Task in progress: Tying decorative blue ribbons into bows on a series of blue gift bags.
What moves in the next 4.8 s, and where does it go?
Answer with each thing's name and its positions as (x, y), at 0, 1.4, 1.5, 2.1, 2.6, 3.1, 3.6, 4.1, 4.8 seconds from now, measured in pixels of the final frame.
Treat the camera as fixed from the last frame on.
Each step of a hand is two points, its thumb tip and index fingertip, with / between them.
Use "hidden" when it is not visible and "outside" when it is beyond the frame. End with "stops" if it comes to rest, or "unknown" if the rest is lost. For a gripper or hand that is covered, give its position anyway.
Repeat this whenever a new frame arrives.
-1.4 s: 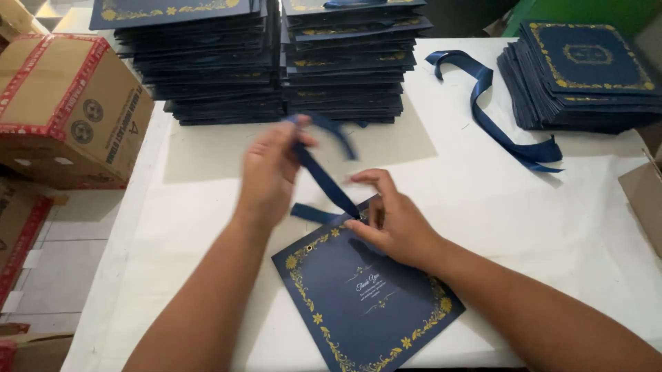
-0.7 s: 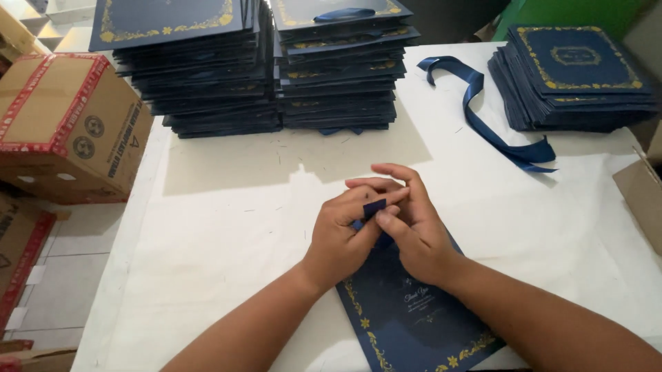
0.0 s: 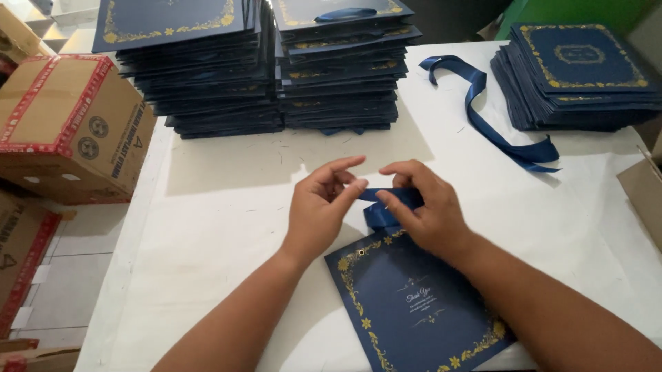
navy gift bag with gold floral border: (419, 302) (419, 302) (419, 302) (419, 302) (419, 302) (419, 302) (419, 302) (418, 300) (409, 292)
blue satin ribbon: (387, 205) (376, 210) (376, 210) (380, 211) (381, 214) (380, 212) (380, 213) (419, 209) (419, 204)
left hand: (365, 183)/(362, 155) (365, 201)/(365, 195) (365, 200)/(365, 195) (368, 201)/(371, 192) (365, 205)/(371, 197) (368, 205)/(372, 192) (355, 231)/(347, 233) (362, 245)/(359, 247) (356, 230)/(363, 231)
right hand: (382, 193)/(384, 169) (373, 207)/(369, 193) (376, 204)/(372, 194) (378, 197)/(376, 197) (376, 199)/(375, 198) (379, 190)/(377, 193) (376, 207)/(380, 210) (375, 248)/(382, 252) (371, 245)/(372, 241)

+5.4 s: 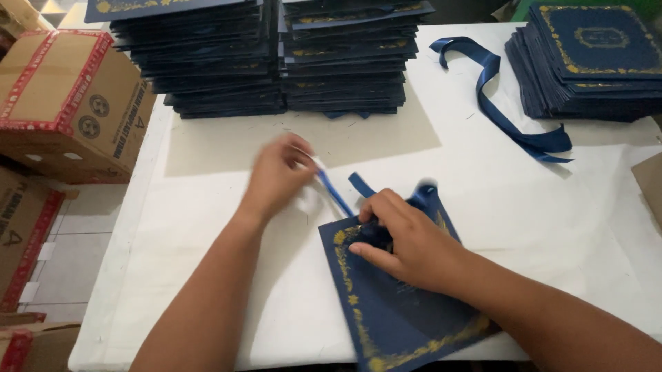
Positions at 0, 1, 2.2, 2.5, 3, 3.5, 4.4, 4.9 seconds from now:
navy gift bag with gold floral border: (405, 285) (390, 286) (367, 291) (367, 291) (377, 288) stops
blue satin ribbon: (374, 215) (376, 243) (361, 218) (364, 221) (368, 225) (365, 221) (367, 204) (366, 204)
left hand: (316, 176)/(318, 156) (337, 196)/(329, 198) (347, 209)/(348, 214) (341, 183)/(334, 191) (338, 197)/(330, 203) (333, 190)/(327, 193) (346, 133)/(343, 134) (342, 120)/(343, 124)
right hand: (357, 244)/(363, 222) (380, 197)/(385, 201) (387, 221)/(383, 220) (395, 172)/(399, 180) (387, 189)/(399, 193) (383, 171)/(396, 174) (365, 141)/(377, 136) (366, 132)/(367, 121)

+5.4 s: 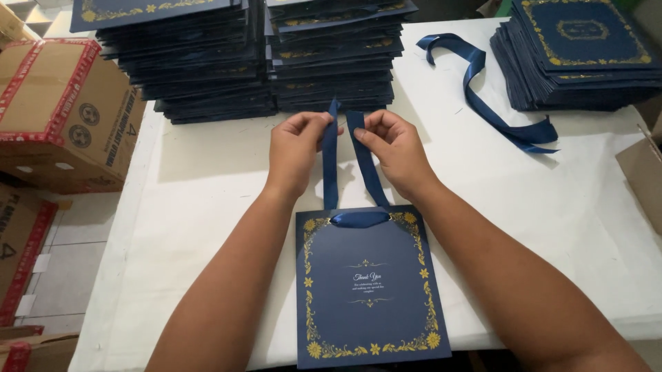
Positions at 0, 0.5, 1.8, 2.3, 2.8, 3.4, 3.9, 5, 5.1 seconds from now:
navy gift bag with gold floral border: (368, 281) (368, 281) (368, 281) (368, 281) (368, 281) (368, 281) (364, 269) (365, 209) (366, 211)
blue satin ribbon: (358, 202) (358, 195) (357, 184) (361, 180) (360, 180) (354, 183) (350, 172) (342, 140) (342, 145)
left hand: (331, 116)/(335, 117) (350, 140)/(344, 128) (349, 128)/(345, 122) (348, 129)/(345, 119) (347, 134)/(353, 119) (348, 125)/(352, 120) (333, 110)/(340, 107) (330, 141)/(331, 102) (331, 150)/(339, 107)
right hand: (354, 131)/(356, 130) (354, 129)/(355, 130) (343, 132)/(344, 132) (351, 130)/(348, 132) (350, 131)/(351, 136) (334, 155)/(344, 128) (342, 145)/(345, 130) (349, 136)/(342, 139) (344, 141)/(341, 148)

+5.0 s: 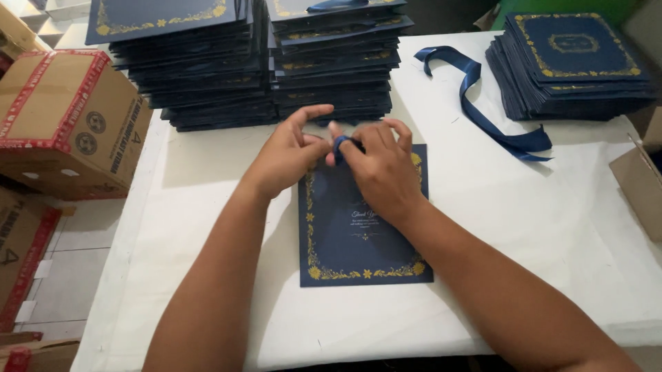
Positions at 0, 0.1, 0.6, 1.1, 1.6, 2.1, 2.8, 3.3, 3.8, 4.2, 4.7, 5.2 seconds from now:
navy gift bag with gold floral border: (365, 215) (366, 217) (366, 220) (356, 224) (357, 225) (357, 225) (357, 226) (357, 225) (364, 224) stops
blue satin ribbon: (343, 148) (343, 153) (337, 159) (333, 167) (334, 164) (338, 162) (337, 163) (343, 161) (347, 161) (351, 159) (347, 160) (345, 160)
left hand: (332, 148)/(332, 112) (332, 157)/(340, 116) (328, 163)/(340, 124) (329, 173)/(333, 132) (332, 160)/(320, 98) (338, 160)/(334, 101) (337, 158)/(341, 113) (341, 160)/(344, 116) (332, 136)/(334, 114) (346, 148)/(349, 138) (339, 147)/(344, 142) (334, 140)/(336, 137)
right hand: (350, 143)/(343, 147) (345, 148)/(342, 155) (340, 156)/(345, 159) (341, 166)/(344, 165) (342, 161)/(346, 165) (348, 157)/(348, 165) (346, 163)/(346, 163) (350, 150)/(354, 160) (357, 145)/(356, 142) (356, 146)/(355, 146) (350, 150)/(354, 147) (349, 154)/(354, 154)

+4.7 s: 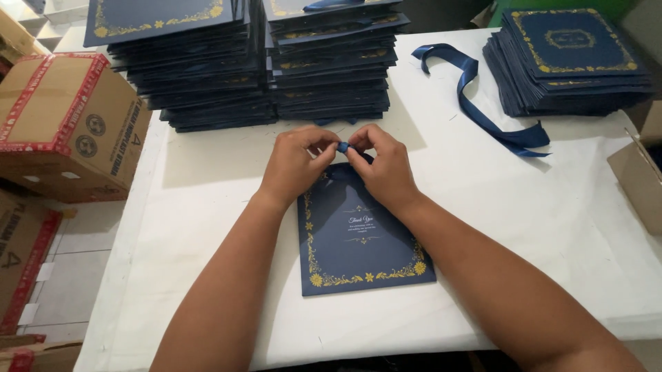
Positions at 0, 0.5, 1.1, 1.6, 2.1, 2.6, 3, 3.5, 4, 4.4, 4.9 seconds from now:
navy gift bag with gold floral border: (362, 222) (362, 222) (362, 222) (357, 230) (354, 231) (353, 231) (353, 231) (353, 231) (353, 231) (352, 231) (377, 274)
blue satin ribbon: (344, 158) (342, 158) (346, 153) (352, 162) (349, 158) (351, 160) (350, 161) (351, 165) (350, 164) (348, 161) (387, 162)
left hand: (337, 145)/(341, 140) (331, 138)/(333, 135) (353, 152)/(361, 128) (349, 152)/(359, 146) (352, 143)/(356, 145) (355, 147)/(359, 155) (354, 146)/(360, 155) (352, 149)/(362, 154) (353, 150)/(360, 157) (358, 151)/(358, 143) (338, 192)/(333, 197)
right hand: (348, 148)/(351, 144) (347, 152)/(351, 152) (349, 143)/(351, 141) (351, 140)/(361, 137) (358, 126)/(354, 123) (365, 121)/(362, 129) (365, 121)/(362, 126) (350, 143)/(355, 137) (354, 144)/(357, 136) (361, 136)/(360, 132) (433, 122)/(442, 120)

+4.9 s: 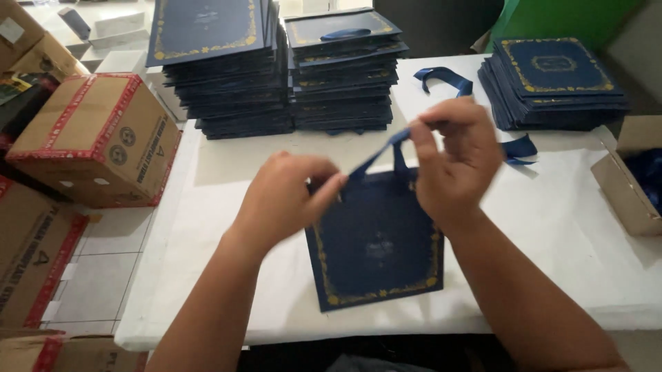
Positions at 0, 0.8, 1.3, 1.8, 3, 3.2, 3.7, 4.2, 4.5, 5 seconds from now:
navy gift bag with gold floral border: (376, 243) (421, 301) (412, 300) (413, 286) (441, 277) (432, 244) (399, 209) (375, 225) (376, 227) (380, 221)
blue satin ribbon: (385, 153) (417, 301) (422, 295) (427, 298) (446, 294) hidden hidden hidden hidden hidden
blue satin ribbon: (461, 89) (461, 89) (461, 89) (461, 89) (461, 89) (461, 89) (461, 89) (466, 121) (468, 124) (407, 134)
left hand: (346, 179)/(342, 185) (377, 354)/(374, 352) outside/(374, 363) outside/(382, 341) (367, 312)/(371, 315) (349, 266)/(346, 265) (365, 244)/(376, 210) (344, 203)/(314, 154) (403, 235)/(406, 182) (392, 224)/(347, 126)
right hand: (418, 120)/(425, 119) outside/(454, 352) (455, 370)/(458, 297) (462, 361)/(472, 301) outside/(655, 250) (493, 299)/(491, 209) (430, 270)/(409, 235) (475, 144)/(486, 136) (485, 143)/(485, 139) (380, 148)/(375, 151)

